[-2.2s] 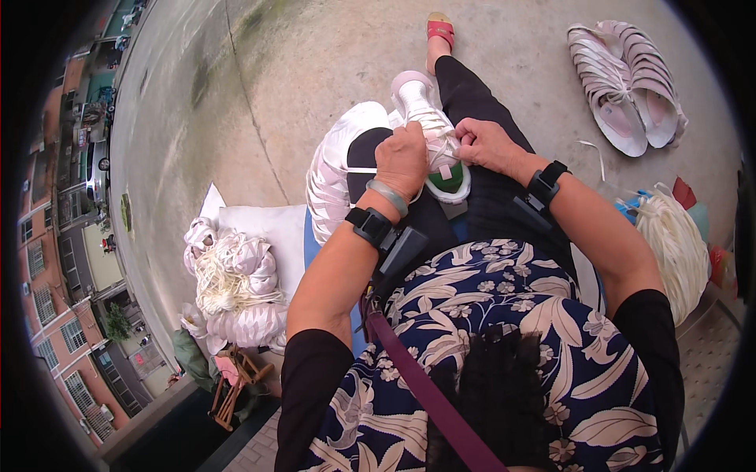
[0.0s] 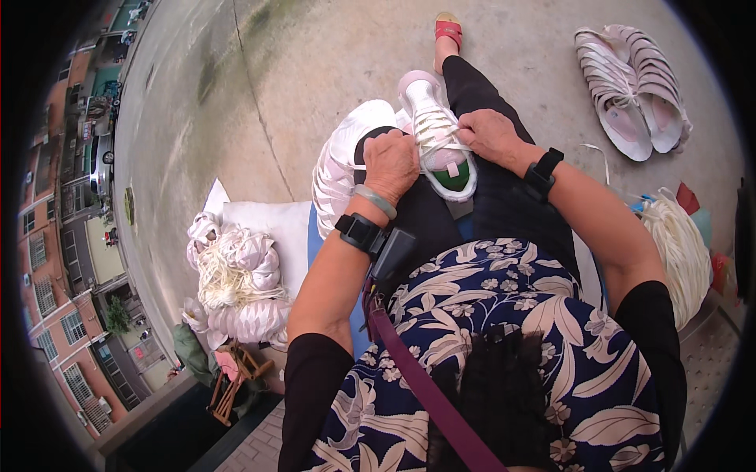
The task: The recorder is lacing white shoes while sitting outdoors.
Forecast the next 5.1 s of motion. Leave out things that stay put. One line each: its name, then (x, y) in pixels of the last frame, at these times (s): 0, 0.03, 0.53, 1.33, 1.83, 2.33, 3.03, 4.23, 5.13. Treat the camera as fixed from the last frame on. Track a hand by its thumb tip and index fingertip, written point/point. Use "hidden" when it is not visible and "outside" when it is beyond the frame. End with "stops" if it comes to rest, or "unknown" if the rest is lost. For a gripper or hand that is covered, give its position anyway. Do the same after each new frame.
left hand: (414, 147)/(408, 149) (415, 147)/(410, 148) (418, 138)/(412, 141) (412, 139)/(408, 143) (397, 139)/(394, 140) (397, 143)/(390, 145) (376, 180)/(376, 182) (307, 203)/(304, 207) (409, 186)/(406, 197)
right hand: (464, 132)/(464, 132) (462, 132)/(462, 132) (461, 133)/(465, 132) (457, 132)/(464, 140) (467, 118)/(471, 117) (467, 128)/(472, 120) (539, 143)/(534, 137) (557, 162)/(556, 155) (476, 149)/(475, 150)

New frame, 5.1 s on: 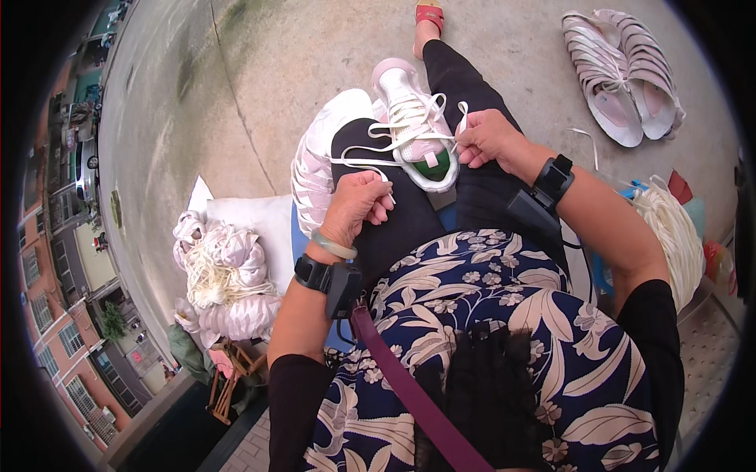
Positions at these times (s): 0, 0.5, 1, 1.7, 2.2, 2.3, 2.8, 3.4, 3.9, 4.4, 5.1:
left hand: (388, 180)/(385, 191) (439, 167)/(433, 164) (439, 170)/(431, 168) (355, 135)/(360, 139) (388, 142)/(391, 149) (390, 140)/(392, 148) (394, 144)/(398, 151) (395, 139)/(400, 148) (398, 137)/(400, 146) (399, 141)/(400, 145) (392, 142)/(396, 145)
right hand: (457, 138)/(457, 139) (452, 117)/(452, 118) (447, 125)/(448, 129) (421, 159)/(415, 154) (407, 153)/(416, 151) (408, 150)/(418, 149) (415, 148)/(422, 149) (416, 148)/(423, 149) (416, 147)/(417, 149) (414, 143)/(415, 142) (493, 159)/(499, 159)

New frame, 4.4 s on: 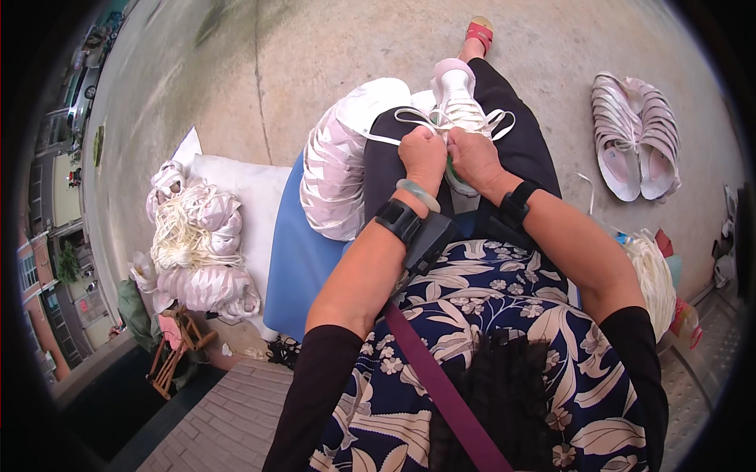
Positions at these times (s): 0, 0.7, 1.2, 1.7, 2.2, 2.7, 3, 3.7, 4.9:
white shoelace: (462, 119) (461, 129) (448, 125) (444, 123) (443, 122) (450, 123) (456, 131) (470, 134) (472, 142)
left hand: (436, 139)/(435, 143) (437, 136)/(439, 140) (470, 156)/(472, 149) (475, 152)/(476, 144) (470, 147)/(470, 152) (465, 147)/(462, 150) (435, 189)/(433, 193) (363, 132)/(366, 136) (351, 107)/(345, 109)
right hand: (452, 144)/(453, 144) (525, 179)/(529, 180) (495, 138)/(497, 152) (486, 137)/(487, 145) (488, 138)/(487, 143) (512, 130)/(505, 130) (495, 141)/(490, 139) (508, 147)/(504, 148) (520, 136)/(513, 136)

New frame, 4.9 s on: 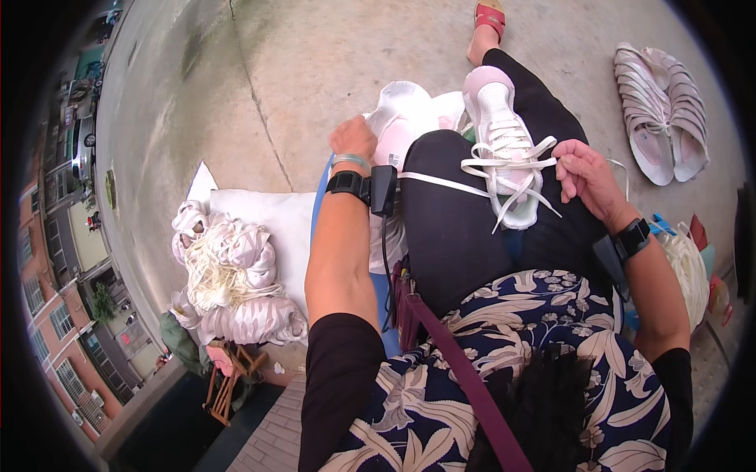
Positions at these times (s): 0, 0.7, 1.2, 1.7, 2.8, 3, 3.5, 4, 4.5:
white and pink laced shoe upper: (503, 144) (488, 109) (488, 109) (488, 109) (488, 109) (488, 109) (488, 109) hidden hidden
white shoelace: (509, 156) (489, 146) stops
white and pink unlaced shoe upper: (404, 111) (546, 220) (531, 214) (530, 198) (537, 188) (526, 212) (484, 209) (480, 175) (475, 172)
left hand: (367, 128)/(360, 129) (503, 285)/(494, 291) (404, 176)/(411, 161) (369, 195)/(358, 203) (488, 236)/(459, 235) (479, 231)/(457, 232) (448, 221)/(454, 221) (448, 215)/(451, 225) (440, 209)/(435, 220)
right hand: (566, 156)/(557, 155) (481, 320)/(456, 256) (535, 291)/(521, 226) (545, 274)/(532, 204) (569, 258)/(550, 226) (557, 275)/(538, 251) (536, 110)/(532, 114) (482, 112)/(489, 94) (483, 103)/(484, 96)

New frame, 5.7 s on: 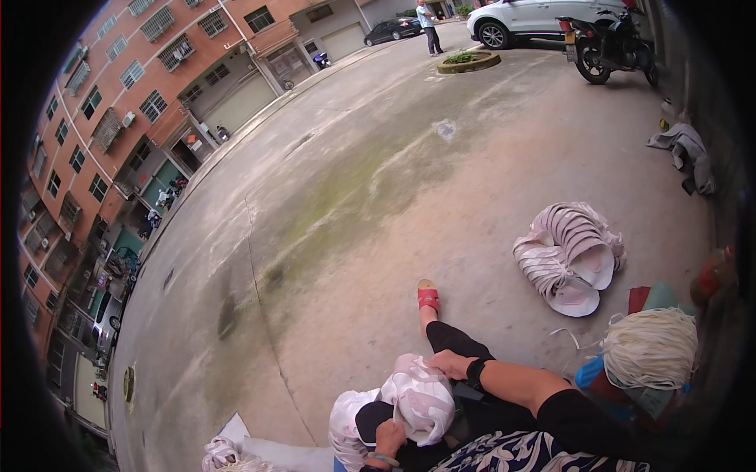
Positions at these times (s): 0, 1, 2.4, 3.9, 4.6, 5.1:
white and pink unlaced shoe upper: (421, 399) (401, 425) (432, 400) stops
left hand: (399, 424)/(400, 433) (383, 436)/(390, 438) (409, 428)/(416, 432) (434, 405)/(429, 418) (436, 415)/(431, 418) (418, 415)/(423, 415)
right hand: (423, 366)/(425, 370) (435, 366)/(432, 370) (440, 367)/(432, 369) (453, 391)/(462, 383) (452, 398)/(454, 392) (581, 320)/(582, 324)

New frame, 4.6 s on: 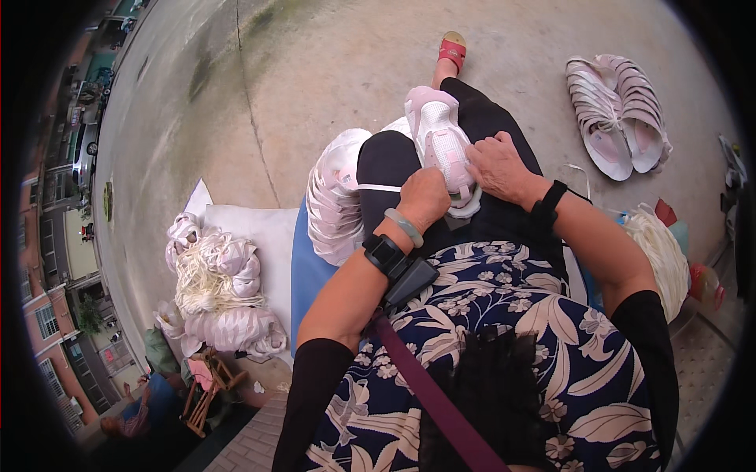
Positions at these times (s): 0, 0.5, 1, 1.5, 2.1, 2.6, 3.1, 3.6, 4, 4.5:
white shoelace: hidden hidden hidden (630, 236) (630, 234) (629, 234) (630, 234) (592, 204) (564, 185) (527, 162)
left hand: (442, 182)/(433, 185) (424, 173)/(428, 175) (417, 172)/(419, 177) (415, 171)/(416, 178) (416, 172)/(416, 180) (416, 174)/(416, 181) (416, 175)/(416, 181) (471, 177)/(476, 170) (472, 199)/(481, 218) (375, 207)/(380, 213)
right hand: (470, 166)/(474, 159) (646, 174)/(642, 179) (645, 239)/(645, 242) (631, 242)/(633, 244) (632, 239)/(633, 239) (631, 240)/(634, 241) (632, 242)/(631, 243) (519, 202)/(518, 188) (506, 195)/(500, 188) (637, 143)/(634, 139)

